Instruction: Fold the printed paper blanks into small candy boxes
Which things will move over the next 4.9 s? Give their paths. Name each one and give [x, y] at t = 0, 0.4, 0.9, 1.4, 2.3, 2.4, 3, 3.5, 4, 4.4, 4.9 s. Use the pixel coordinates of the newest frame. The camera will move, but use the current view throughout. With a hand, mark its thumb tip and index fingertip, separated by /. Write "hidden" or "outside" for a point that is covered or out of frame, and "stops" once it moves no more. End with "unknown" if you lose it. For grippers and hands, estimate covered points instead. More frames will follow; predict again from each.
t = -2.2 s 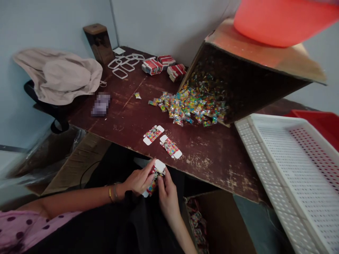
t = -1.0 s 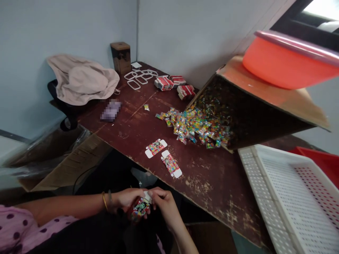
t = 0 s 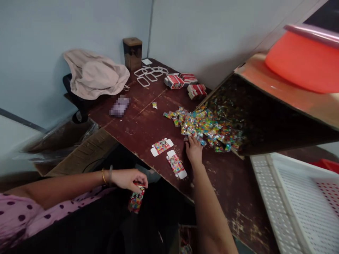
colorful printed paper candy box: [137, 198] [151, 164] [156, 179] [153, 178] outside outside hidden hidden hidden hidden hidden
colorful printed paper candy box: [176, 164] [176, 164] [176, 164] [176, 164] [176, 164] [176, 164] [158, 176] [155, 194] [153, 200] [144, 205] [143, 203]
small wrapped candy packet: [192, 140] [168, 175] [165, 173] hidden hidden hidden hidden hidden hidden hidden hidden
left hand: [142, 195]/[146, 190] [151, 167]/[154, 160] [159, 188]/[162, 177] [159, 172]/[162, 177] [165, 199]/[170, 192] [166, 190]/[168, 188] [164, 181]/[169, 178] [162, 203]/[160, 200] [155, 197]/[158, 190] [153, 196]/[157, 191] [145, 204]/[156, 195]
right hand: [187, 141]/[186, 136] [174, 170]/[173, 169] [167, 178]/[166, 167] [162, 176]/[161, 172] [188, 217]/[185, 213] [185, 196]/[184, 189] [166, 180]/[166, 171] [162, 191]/[160, 193] [168, 194]/[166, 196] [155, 195]/[148, 200] [151, 204]/[145, 196]

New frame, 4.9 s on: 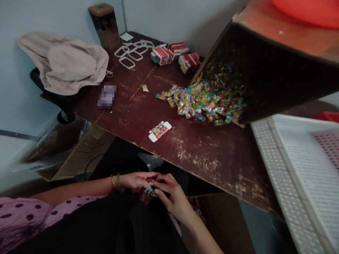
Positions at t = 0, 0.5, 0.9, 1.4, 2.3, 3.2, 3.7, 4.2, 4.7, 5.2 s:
colorful printed paper candy box: [148, 190] [137, 179] [154, 158] [155, 163] [157, 165] hidden hidden hidden hidden hidden
colorful printed paper candy box: [160, 131] [160, 131] [160, 131] [160, 131] [160, 131] [147, 163] [154, 176] [155, 182] [155, 179] [158, 185]
left hand: [150, 189]/[160, 179] [133, 185]/[136, 176] [158, 163]/[160, 158] [160, 154]/[165, 159] [165, 167]/[168, 165] [149, 160]/[154, 164] [158, 191]/[158, 181] [164, 196]/[162, 189] [163, 195]/[159, 186] [159, 183]/[160, 171]
right hand: [155, 190]/[148, 183] [205, 127]/[212, 124] [173, 172]/[171, 163] [170, 157]/[168, 153] [166, 162]/[163, 152] [149, 180]/[143, 173] [156, 177]/[161, 178] [156, 182]/[154, 189] [158, 182]/[155, 181] [166, 181]/[170, 173]

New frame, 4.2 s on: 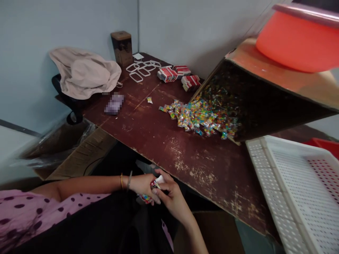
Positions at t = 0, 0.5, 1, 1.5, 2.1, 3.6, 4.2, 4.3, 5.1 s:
colorful printed paper candy box: [153, 188] [153, 185] [155, 191] [156, 201] [155, 202] [141, 151] [151, 171] [150, 170] [153, 171]
small wrapped candy packet: hidden hidden hidden hidden hidden [172, 141] [159, 161] hidden hidden
left hand: [161, 203]/[159, 196] [160, 203]/[156, 193] [157, 189]/[159, 178] [160, 191]/[161, 188] [157, 197]/[164, 199] [145, 143]/[150, 150] [156, 158]/[156, 174] [154, 155]/[155, 175] [158, 166]/[162, 169]
right hand: [154, 187]/[152, 194] [156, 188]/[153, 187] [164, 188]/[168, 181] [167, 195]/[164, 196] [163, 190]/[157, 189] [167, 150]/[172, 141] [159, 161]/[159, 159] [159, 163]/[157, 159] [159, 168]/[158, 165]

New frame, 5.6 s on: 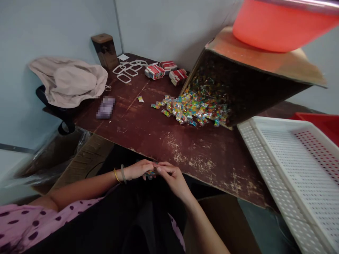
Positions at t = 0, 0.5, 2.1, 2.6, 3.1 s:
colorful printed paper candy box: [151, 173] [152, 199] hidden hidden hidden
open brown carton of finished candy boxes: [220, 226] [220, 226] outside outside hidden
left hand: [156, 169]/[161, 174] [156, 204]/[156, 204] [148, 177]/[153, 168] [139, 191]/[142, 186] [119, 146]/[130, 134]
right hand: [158, 169]/[153, 168] [159, 196]/[155, 191] [203, 229]/[200, 225] [202, 222]/[203, 219] [208, 171]/[216, 164]

